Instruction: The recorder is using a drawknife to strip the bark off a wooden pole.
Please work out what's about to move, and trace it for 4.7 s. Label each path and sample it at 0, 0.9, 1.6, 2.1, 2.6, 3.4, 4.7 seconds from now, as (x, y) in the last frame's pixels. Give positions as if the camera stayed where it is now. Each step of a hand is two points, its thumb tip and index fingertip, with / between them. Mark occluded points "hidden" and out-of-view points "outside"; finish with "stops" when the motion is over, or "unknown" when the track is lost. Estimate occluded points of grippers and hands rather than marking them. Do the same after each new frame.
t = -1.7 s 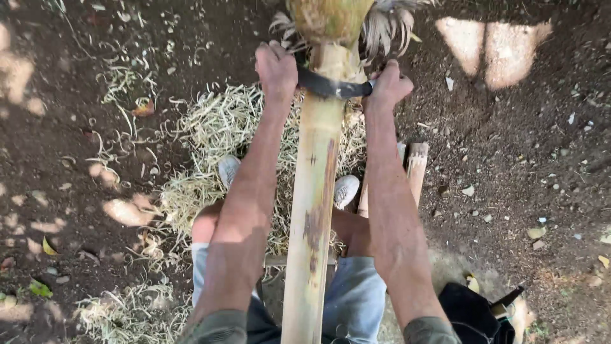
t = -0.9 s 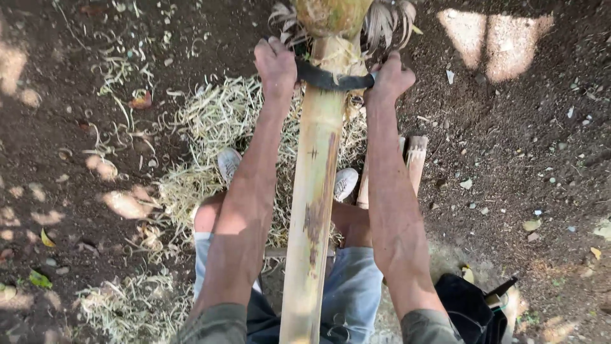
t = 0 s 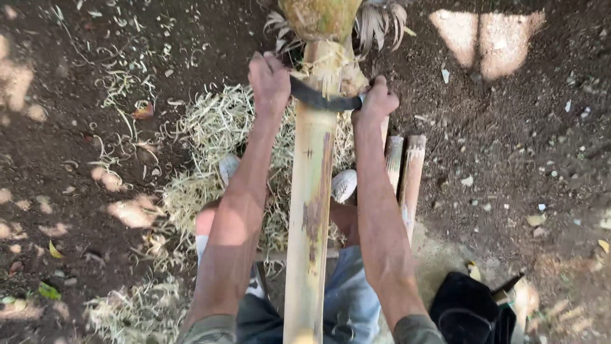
curved dark sickle knife: (327, 103) (333, 98) (330, 94) (337, 76) (322, 159) (364, 206) (394, 148)
long thick pale bamboo pole: (310, 193) (310, 193) (310, 193) (310, 193) (310, 193) (315, 238) (317, 191)
left hand: (270, 55)/(280, 62) (278, 53)/(282, 62) (278, 41)/(279, 47) (284, 25)/(286, 40) (272, 129)/(265, 123) (316, 317)/(303, 270) (336, 122)/(308, 96)
right hand: (379, 77)/(376, 82) (386, 78)/(381, 85) (378, 74)/(372, 75) (402, 38)/(393, 47) (380, 118)/(374, 122) (410, 196)/(402, 196) (429, 149)/(423, 145)

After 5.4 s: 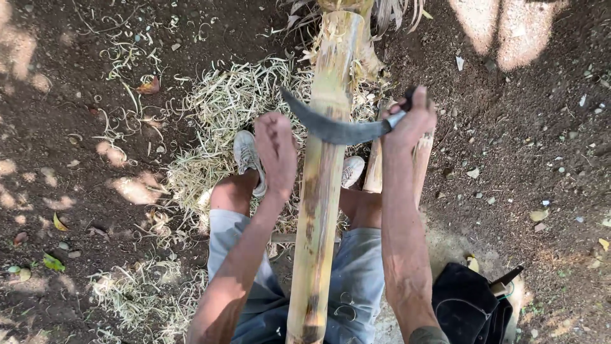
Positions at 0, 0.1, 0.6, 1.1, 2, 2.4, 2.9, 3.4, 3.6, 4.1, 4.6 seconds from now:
curved dark sickle knife: (346, 134) (336, 131) (331, 113) (335, 92) (338, 79) (343, 53) (333, 90) (334, 96) (335, 89) (340, 52) (335, 70)
left hand: (287, 121)/(287, 119) (277, 103)/(280, 106) (265, 78)/(276, 92) (269, 50)/(279, 64) (275, 35)/(286, 52) (280, 8)/(288, 26) (268, 44)/(277, 61) (269, 52)/(280, 65) (270, 45)/(280, 59) (273, 2)/(282, 20) (266, 29)/(279, 44)
right hand: (420, 89)/(412, 93) (406, 86)/(400, 88) (397, 64)/(391, 73) (403, 45)/(395, 57) (401, 42)/(393, 49) (401, 17)/(398, 19) (392, 55)/(387, 59) (387, 66)/(382, 69) (392, 54)/(385, 59) (402, 15)/(395, 22) (398, 22)/(394, 27)

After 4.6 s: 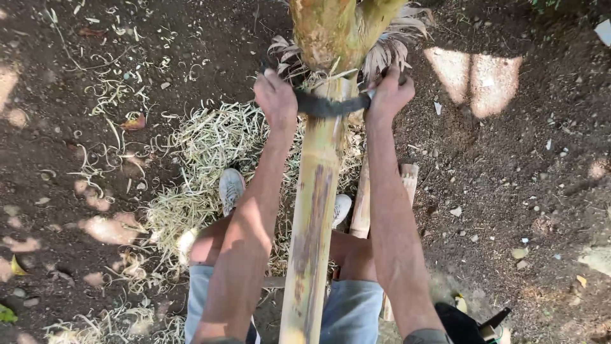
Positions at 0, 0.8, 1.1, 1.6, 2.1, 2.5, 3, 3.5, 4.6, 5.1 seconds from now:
curved dark sickle knife: (333, 108) (332, 92) (331, 95) (330, 155) (335, 147) (333, 126) (330, 178) (334, 147) (329, 190) (330, 180)
left hand: (269, 69)/(280, 83) (268, 59)/(279, 73) (275, 58)/(277, 74) (271, 128)/(281, 136) (278, 118)/(284, 127) (279, 103)/(284, 115) (274, 146)/(283, 155) (277, 119)/(286, 131) (276, 157)/(282, 167) (276, 146)/(282, 158)
right hand: (393, 67)/(389, 71) (390, 58)/(390, 61) (386, 56)/(384, 64) (387, 118)/(387, 117) (397, 106)/(396, 110) (400, 90)/(399, 95) (389, 147)/(390, 150) (397, 106)/(398, 108) (383, 161)/(383, 160) (380, 153)/(380, 154)

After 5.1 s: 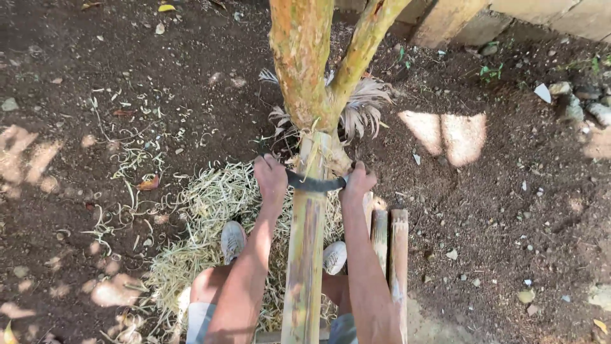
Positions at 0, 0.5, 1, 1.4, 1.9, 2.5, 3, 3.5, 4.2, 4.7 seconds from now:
curved dark sickle knife: (317, 185) (317, 167) (320, 139) (317, 163) (317, 176) (320, 160) (323, 138) (316, 164) (321, 132) (317, 151)
left hand: (268, 154)/(274, 165) (269, 138)/(274, 149) (273, 112)/(278, 125) (272, 131)/(275, 143) (273, 146)/(277, 154) (275, 128)/(279, 139) (280, 107)/(284, 119) (268, 135)/(275, 144) (275, 107)/(281, 119) (269, 119)/(274, 130)
right hand: (358, 162)/(360, 163) (358, 144)/(354, 148) (361, 118)/(358, 119) (355, 146)/(354, 147) (356, 157)/(355, 160) (360, 140)/(356, 142) (364, 122)/(360, 123) (359, 140)/(359, 139) (364, 110)/(360, 111) (361, 129)/(361, 131)

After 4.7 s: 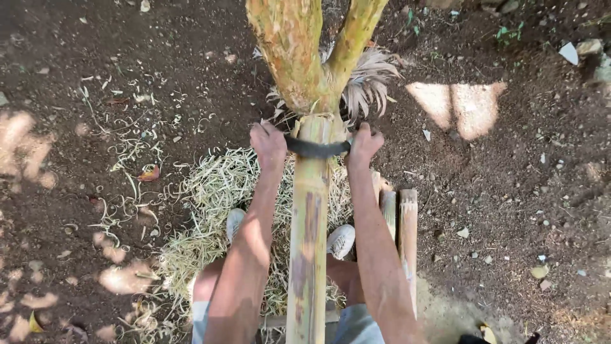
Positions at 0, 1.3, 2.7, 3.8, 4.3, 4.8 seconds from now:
curved dark sickle knife: (318, 150) (317, 140) (319, 151) (313, 181) (313, 169) (317, 173)
left hand: (265, 120)/(271, 131) (265, 104)/(272, 114) (262, 127)/(272, 136) (261, 169)/(268, 176) (272, 178)/(280, 179) (316, 222)/(314, 214)
right hand: (365, 123)/(366, 125) (360, 117)/(355, 121) (363, 113)/(363, 114) (359, 132)/(359, 137) (365, 129)/(368, 131) (372, 139)/(374, 141)

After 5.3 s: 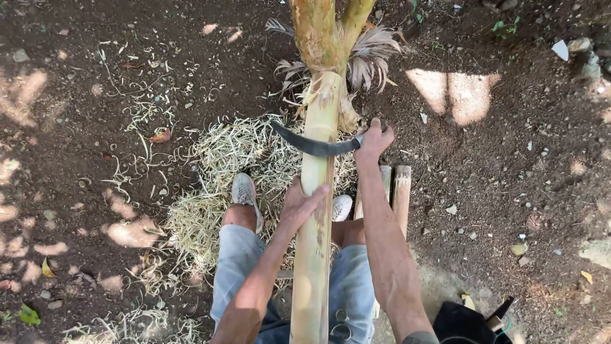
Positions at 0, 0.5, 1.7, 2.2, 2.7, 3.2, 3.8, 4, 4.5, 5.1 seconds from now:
curved dark sickle knife: (323, 149) (314, 143) (329, 91) (327, 88) (316, 114) (320, 86) (320, 85) (319, 105) (321, 110) (322, 88)
long thick pale bamboo pole: (314, 212) (312, 204) (312, 191) stops
left hand: (327, 187)/(314, 180) (324, 186)/(310, 178) (281, 50)/(287, 64) (276, 57)/(285, 68) (266, 89)/(274, 101) (269, 59)/(278, 76) (271, 58)/(281, 69) (271, 67)/(278, 80) (271, 70)/(276, 83) (271, 46)/(276, 58)
right hand: (376, 119)/(377, 122) (366, 113)/(365, 115) (373, 69)/(370, 74) (377, 60)/(375, 64) (365, 86)/(365, 88) (368, 60)/(367, 65) (367, 62)/(367, 68) (367, 82)/(365, 82) (363, 78)/(358, 81) (367, 58)/(365, 61)

